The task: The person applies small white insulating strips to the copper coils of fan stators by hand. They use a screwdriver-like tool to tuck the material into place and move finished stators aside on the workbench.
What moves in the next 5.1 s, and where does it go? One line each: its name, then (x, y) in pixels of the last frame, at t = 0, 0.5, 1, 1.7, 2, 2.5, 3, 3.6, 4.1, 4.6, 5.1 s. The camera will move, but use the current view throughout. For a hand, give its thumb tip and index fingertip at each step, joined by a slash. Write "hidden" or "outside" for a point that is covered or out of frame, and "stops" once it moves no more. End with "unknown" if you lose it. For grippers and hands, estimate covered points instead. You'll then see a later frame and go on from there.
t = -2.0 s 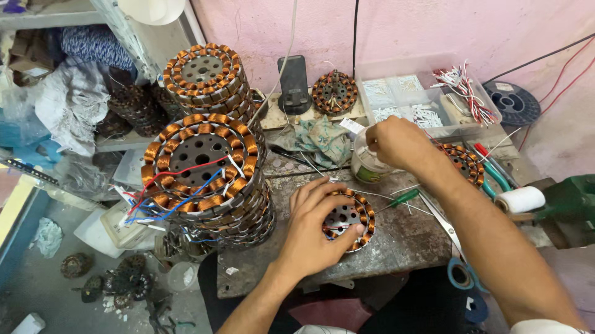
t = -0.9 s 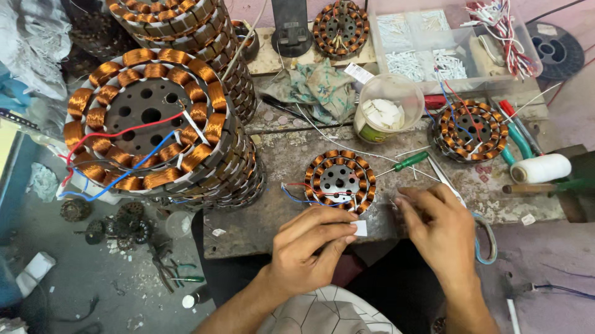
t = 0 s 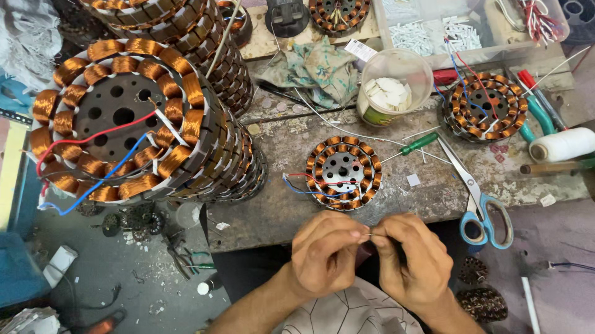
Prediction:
copper-wound fan stator with lead wires: (343, 173) (344, 172) (338, 171) (348, 171) (348, 171) (348, 171) (348, 171) (348, 171) (355, 165) (353, 163) (345, 173)
small white insulating strip: (369, 234) (370, 202) hidden hidden hidden hidden hidden hidden hidden hidden hidden
small white insulating strip: (413, 180) (413, 180) (413, 180) (410, 222) (409, 240) (392, 252) (387, 248) (381, 198) hidden hidden hidden
left hand: (361, 231)/(351, 229) (361, 224)/(352, 186) (349, 214)/(341, 177) (370, 255)/(378, 240) (389, 254)/(406, 241) (385, 259)/(390, 251) (383, 249)/(378, 229) (369, 208)/(366, 185) (364, 186)/(359, 179) (361, 184)/(357, 177) (339, 189)/(338, 173)
right hand: (376, 231)/(383, 226) (377, 206)/(386, 197) (367, 211)/(364, 198) (407, 237)/(410, 211) (417, 248)/(417, 235) (400, 266)/(397, 246) (396, 251)/(397, 243) (388, 205)/(394, 196) (376, 194)/(379, 184) (373, 196)/(370, 185) (357, 220)/(373, 151)

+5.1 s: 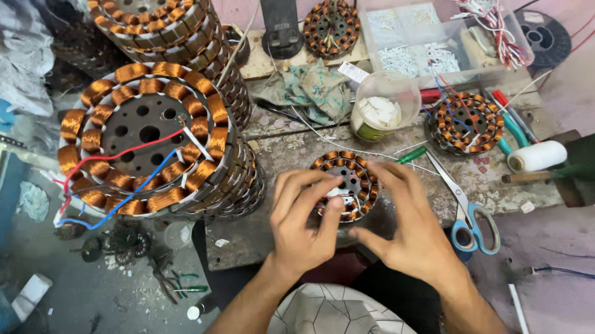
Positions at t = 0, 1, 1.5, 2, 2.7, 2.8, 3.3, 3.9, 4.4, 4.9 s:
copper-wound fan stator with lead wires: (343, 186) (486, 108) (475, 109) (483, 126) stops
copper-wound fan stator with lead wires: (146, 136) (146, 136) (146, 136) (146, 136) (361, 210) (351, 201) (350, 210) (348, 203) stops
small white insulating strip: hidden hidden hidden hidden hidden hidden hidden hidden (374, 138) (383, 253)
left hand: (338, 201)/(336, 185) (326, 227)/(320, 213) (333, 232)/(329, 221) (211, 234)/(82, 55) (375, 276)/(387, 167) (359, 259)/(369, 161) (352, 265)/(363, 184) (303, 271)/(294, 248) (337, 259)/(332, 244) (374, 274)/(381, 264)
right hand: (354, 231)/(368, 165) (448, 141)/(512, 73) (450, 147)/(494, 75) unknown

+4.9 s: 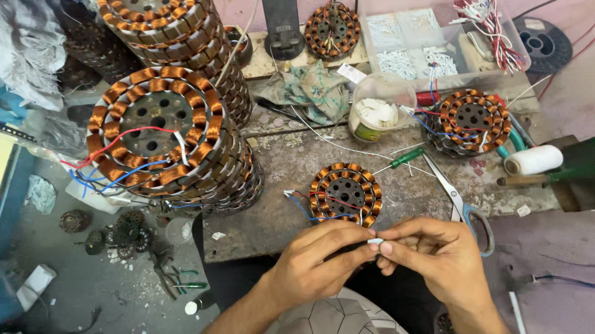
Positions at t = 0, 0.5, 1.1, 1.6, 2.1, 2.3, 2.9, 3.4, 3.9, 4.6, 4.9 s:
small white insulating strip: (376, 241) (372, 245) (371, 227) (371, 215) hidden hidden hidden hidden hidden hidden hidden
small white insulating strip: hidden hidden hidden hidden hidden hidden hidden hidden (384, 220) (367, 264) (366, 258)
left hand: (365, 258)/(371, 247) (364, 244)/(357, 227) (367, 239)/(369, 221) (360, 214)/(359, 207) (358, 212)/(357, 206) (359, 214)/(357, 207) (365, 225)/(361, 206) (336, 238)/(331, 233) (361, 232)/(374, 217) (356, 268)/(360, 261) (360, 256)/(355, 242)
right hand: (390, 248)/(384, 235) (378, 248)/(382, 237) (378, 234)/(382, 227) (379, 222)/(383, 214) (372, 224)/(371, 212) (375, 227)/(371, 215) (383, 117)/(372, 109) (388, 101)/(377, 92) (393, 226)/(394, 212) (372, 273)/(372, 258) (372, 260)/(376, 254)

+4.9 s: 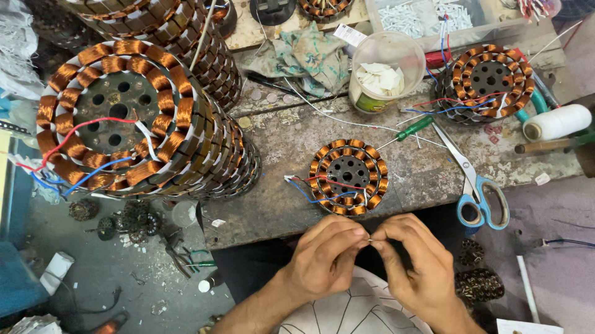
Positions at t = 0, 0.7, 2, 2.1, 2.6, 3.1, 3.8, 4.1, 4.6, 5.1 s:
copper-wound fan stator with lead wires: (348, 176) (350, 173) (351, 182) (352, 183) (354, 183) (381, 167) (510, 68) (512, 72) (502, 77) (502, 77)
copper-wound fan stator with lead wires: (116, 114) (116, 114) (116, 114) (116, 114) (116, 114) (116, 114) (116, 114) (116, 114) (116, 114) (311, 216)
small white insulating strip: (370, 240) (371, 206) hidden hidden hidden hidden hidden hidden hidden hidden
left hand: (363, 238)/(357, 228) (364, 225)/(357, 190) (364, 224)/(360, 179) (363, 210)/(357, 174) (367, 203)/(362, 188) (332, 233)/(318, 209) (273, 229)/(268, 220) (221, 244)/(227, 229) (189, 197)/outside (339, 290)/(285, 149)
right hand: (376, 240)/(381, 234) (377, 214)/(384, 207) (394, 213)/(384, 197) (399, 196)/(397, 175) (367, 227)/(378, 147) (362, 208)/(419, 128) (458, 107)/(556, 49) (464, 111)/(563, 48) (452, 114)/(451, 99) (437, 182)/(468, 155)

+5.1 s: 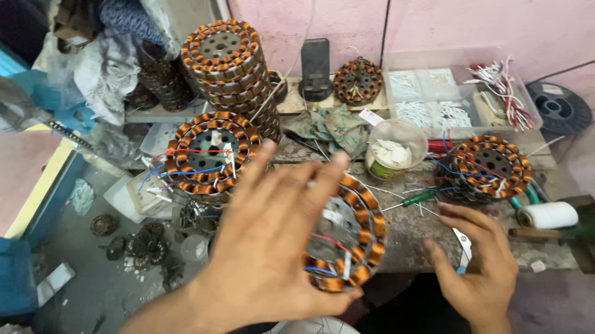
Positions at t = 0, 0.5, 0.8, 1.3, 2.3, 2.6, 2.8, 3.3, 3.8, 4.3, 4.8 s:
copper-wound fan stator with lead wires: (327, 232) (363, 237) (363, 234) (366, 231) (366, 231) (366, 231) (366, 231) (374, 231) (374, 231) (371, 233) (359, 231)
small white insulating strip: hidden hidden hidden (380, 273) (377, 271) (379, 274) (390, 259) hidden hidden hidden hidden
left hand: (343, 290)/(327, 163) (372, 279)/(370, 194) (365, 269)/(357, 209) (364, 285)/(374, 275) (370, 269)/(363, 251) (365, 268)/(366, 262) (374, 259)/(376, 237) (377, 252)/(377, 244) (375, 252)/(372, 246) (380, 285)/(377, 201) (368, 270)/(355, 186)
right hand: (427, 233)/(449, 212) (373, 149)/(382, 143) (384, 139)/(385, 137) (391, 281)/(387, 275) (383, 270)/(391, 265) (385, 280)/(387, 270) (393, 266)/(401, 256) (389, 261)/(394, 253) (388, 265)/(386, 251) (407, 175)/(402, 161) (388, 155)/(387, 151)

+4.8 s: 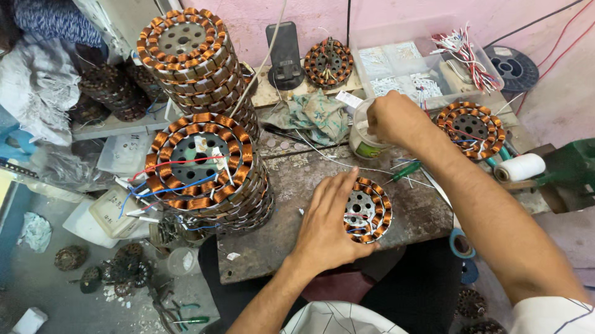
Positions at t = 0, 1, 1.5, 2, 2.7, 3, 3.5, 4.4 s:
copper-wound fan stator with lead wires: (361, 210) (357, 201) (357, 201) (357, 201) (356, 202) (353, 203) (352, 201) (465, 119)
left hand: (373, 246)/(352, 165) (370, 259)/(377, 248) (371, 252)/(362, 246) (367, 254)/(365, 252) (368, 251)/(364, 214) (364, 249)/(362, 212) (353, 253)/(339, 208) (244, 265)/(246, 254)
right hand: (376, 128)/(374, 124) (389, 262)/(383, 246) (382, 258)/(382, 247) (381, 259)/(381, 250) (379, 240)/(383, 229) (379, 245)/(375, 232) (355, 243)/(364, 184) (440, 145)/(497, 76)

